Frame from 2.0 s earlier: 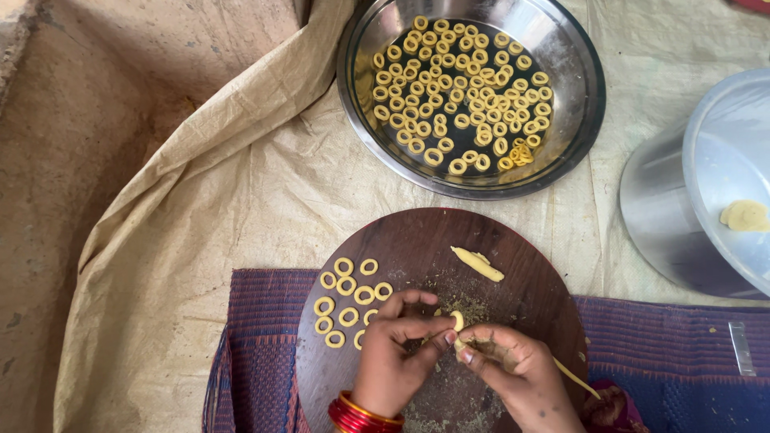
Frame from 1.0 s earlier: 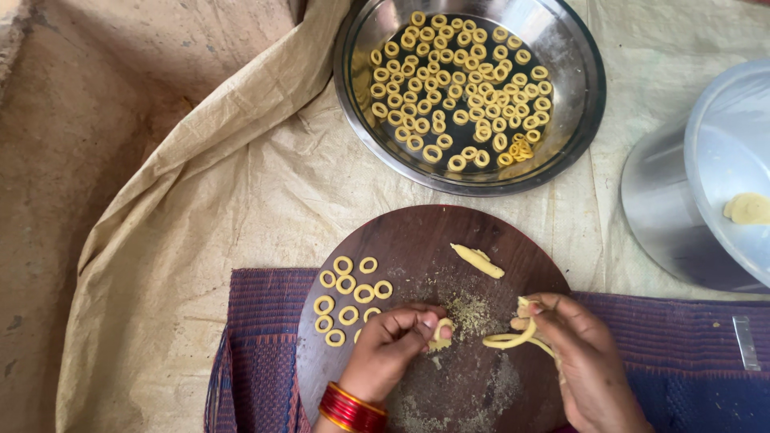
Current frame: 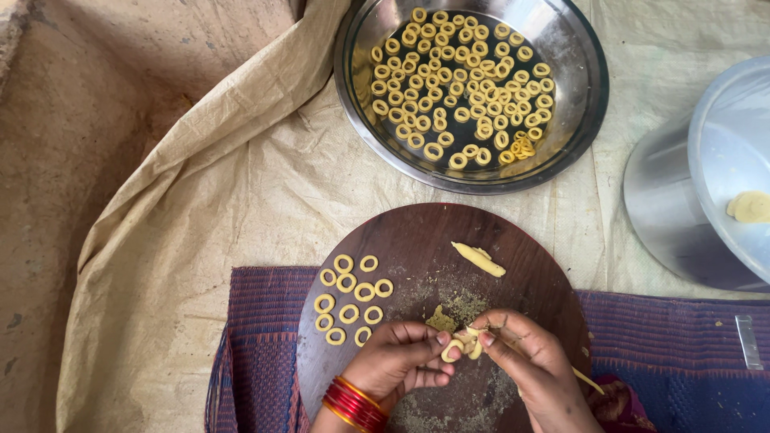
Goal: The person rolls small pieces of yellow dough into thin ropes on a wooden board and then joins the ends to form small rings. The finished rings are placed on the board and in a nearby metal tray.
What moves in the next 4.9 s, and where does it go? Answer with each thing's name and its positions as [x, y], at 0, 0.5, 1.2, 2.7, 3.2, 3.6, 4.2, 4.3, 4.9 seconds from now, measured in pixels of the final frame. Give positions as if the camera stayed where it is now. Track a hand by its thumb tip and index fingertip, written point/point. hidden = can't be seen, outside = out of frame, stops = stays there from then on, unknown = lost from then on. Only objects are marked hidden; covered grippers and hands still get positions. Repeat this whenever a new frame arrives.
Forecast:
long thin yellow dough rope: [529, 352] [527, 352] [488, 349] [515, 350] [515, 340] [506, 338] [507, 333] [507, 333] [507, 345]
small yellow dough ring: [452, 350] [450, 345] hidden [314, 338] stops
left hand: [440, 337]/[453, 346] [438, 331]/[448, 341] [367, 309]/[364, 306] [406, 321]/[403, 308] [433, 341]/[435, 313] [427, 338]/[433, 317] [444, 361]/[451, 359] [446, 366]/[455, 361] [423, 345]/[429, 334]
right hand: [487, 338]/[473, 330] [488, 340]/[475, 329] [502, 331]/[490, 319] [483, 344]/[468, 335] [487, 340]/[469, 318] [470, 350]/[462, 330] [488, 338]/[479, 308] [488, 337]/[483, 303] [474, 347]/[468, 320]

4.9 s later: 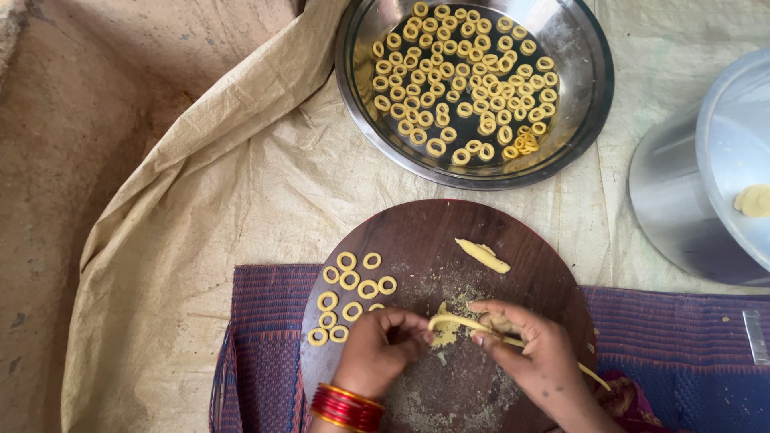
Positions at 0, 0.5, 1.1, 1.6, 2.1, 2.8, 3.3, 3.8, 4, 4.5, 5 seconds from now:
long thin yellow dough rope: [511, 340] [493, 341] [492, 334] [482, 334] [479, 337] [478, 350] [492, 358] [481, 344] [499, 372] [505, 376] [497, 369]
left hand: [427, 341]/[432, 330] [382, 373]/[390, 366] [380, 370]/[383, 366] [381, 383]/[383, 377] [376, 372]/[376, 369] [320, 324]/[308, 345] [322, 320]/[306, 328] [330, 316]/[315, 328] [332, 309]/[315, 327] [345, 306]/[326, 324] [347, 303]/[326, 324]
right hand: [478, 343]/[472, 316] [510, 357]/[504, 324] [531, 354]/[514, 314] [532, 337]/[508, 312] [393, 411]/[394, 334] [387, 415]/[390, 349] [402, 386]/[394, 362] [387, 374]/[386, 327] [397, 383]/[392, 357] [397, 370]/[398, 345] [393, 383]/[390, 360]

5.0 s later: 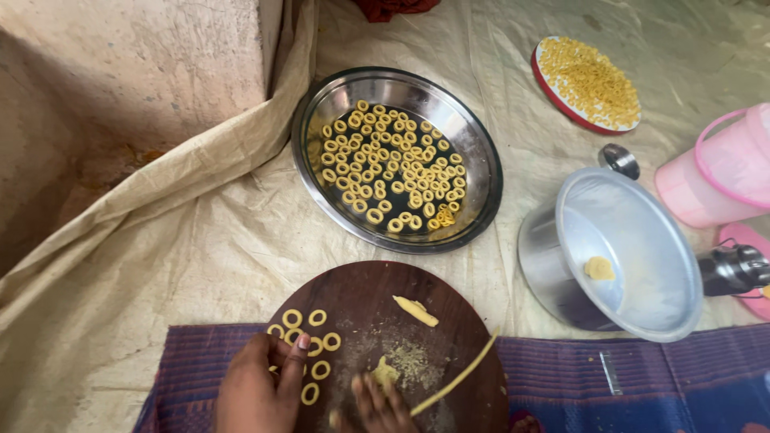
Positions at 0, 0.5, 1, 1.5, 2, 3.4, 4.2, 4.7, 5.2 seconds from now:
long thin yellow dough rope: [433, 398] [442, 400] [437, 397] [448, 373] [446, 362] [460, 363] stops
left hand: [308, 339]/[283, 363] [332, 400]/[321, 378] [362, 412]/[373, 404] [392, 413]/[397, 416] [393, 400]/[400, 397] [409, 373]/[414, 355] [405, 380]/[416, 368] [405, 375]/[409, 366] [400, 369]/[414, 361]
right hand: [338, 429]/[339, 401] [421, 409]/[412, 383] outside/[398, 423] [428, 387]/[418, 377] [446, 361]/[433, 349] [427, 385]/[416, 377] [467, 348]/[456, 347] [456, 352]/[446, 350] [449, 355]/[438, 354]

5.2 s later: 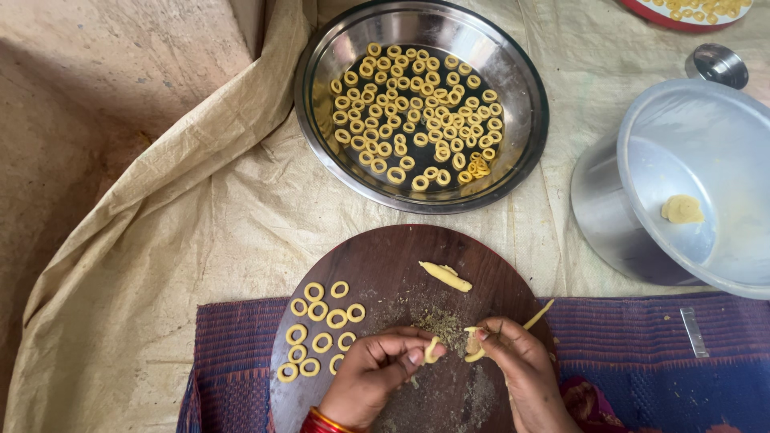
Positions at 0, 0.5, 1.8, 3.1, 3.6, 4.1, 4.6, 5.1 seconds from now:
long thin yellow dough rope: [496, 345] [495, 345] [489, 351] [493, 340] [481, 345] [470, 365] [466, 371] [471, 364]
small yellow dough ring: [432, 350] [428, 352] hidden hidden [361, 347] stops
left hand: [422, 357]/[438, 348] [429, 372]/[427, 357] [354, 341]/[358, 326] [423, 359]/[429, 336] [420, 375]/[430, 371] [420, 366]/[429, 359] [425, 360]/[424, 348] [437, 370]/[438, 345]
right hand: [485, 335]/[474, 332] [482, 336]/[471, 336] [465, 354]/[454, 334] [455, 370]/[449, 336] [465, 357]/[462, 331] [457, 370]/[449, 339] [443, 376]/[441, 364] [451, 369]/[447, 361]

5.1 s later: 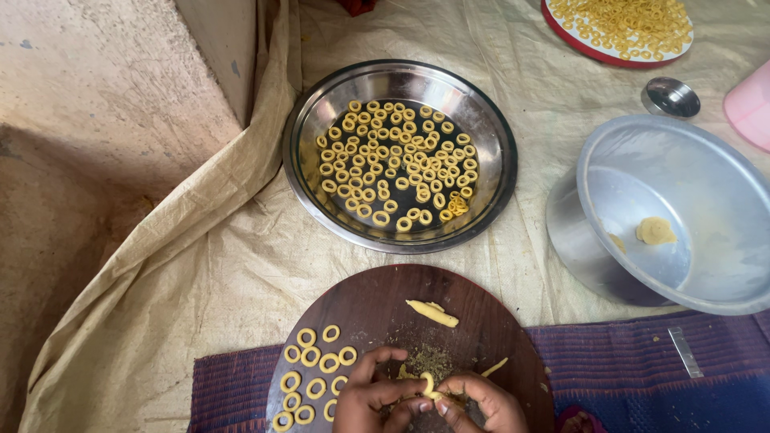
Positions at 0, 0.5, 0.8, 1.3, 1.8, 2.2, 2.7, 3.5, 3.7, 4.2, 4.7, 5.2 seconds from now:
long thin yellow dough rope: [460, 396] [479, 384] [479, 387] [474, 391] [471, 390] [470, 389] [463, 392] [457, 378] [457, 377] [457, 363] [440, 380] [449, 390]
small yellow dough ring: [354, 386] [354, 386] [354, 386] [354, 386] [354, 386] [370, 359] hidden hidden hidden [375, 364] stops
small yellow dough ring: [427, 385] [429, 401] [424, 404] [414, 397] hidden hidden hidden hidden hidden [361, 384] stops
left hand: [425, 403]/[425, 378] [426, 413]/[428, 403] [419, 403]/[425, 403] [412, 404]/[413, 399] [340, 360]/[341, 355] [363, 374]/[362, 358] [390, 373]/[388, 357] [411, 391]/[416, 369] [411, 386]/[414, 374] [432, 408]/[441, 400] [412, 381]/[420, 372] [425, 385]/[426, 369]
right hand: [441, 402]/[438, 395] [487, 380]/[472, 383] [486, 368]/[473, 375] [480, 370]/[467, 379] [480, 369]/[464, 376] [473, 371]/[459, 374] [492, 367]/[442, 370] [435, 408]/[437, 371] [453, 397]/[444, 377] [453, 377]/[454, 354] [446, 398]/[436, 371] [444, 404]/[440, 385]

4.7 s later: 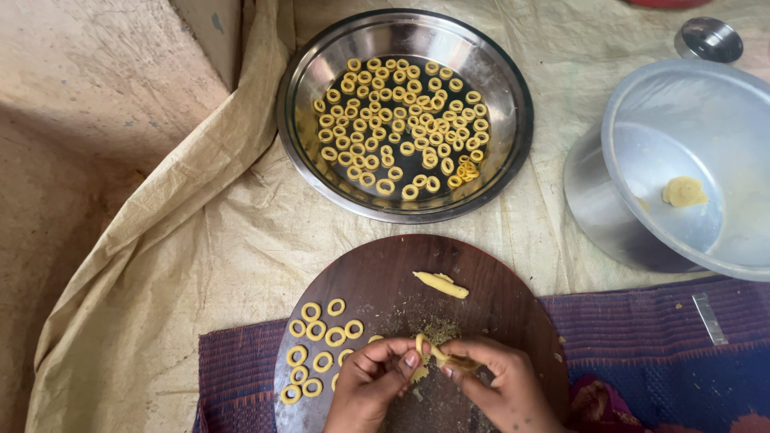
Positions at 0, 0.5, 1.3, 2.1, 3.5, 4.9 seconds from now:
long thin yellow dough rope: [445, 357] [455, 368] [476, 367] [488, 372] [488, 378] [442, 379]
small yellow dough ring: hidden [431, 346] [439, 360] [432, 367] [353, 356] hidden
left hand: [415, 358]/[424, 349] [429, 362]/[430, 346] [432, 371]/[439, 360] [427, 380]/[429, 375] [357, 373]/[353, 366] [423, 383]/[431, 366]
right hand: [452, 374]/[441, 347] [449, 382]/[444, 362] [483, 363]/[470, 366] [492, 348]/[477, 353] [485, 349]/[471, 360] [461, 378]/[443, 385]

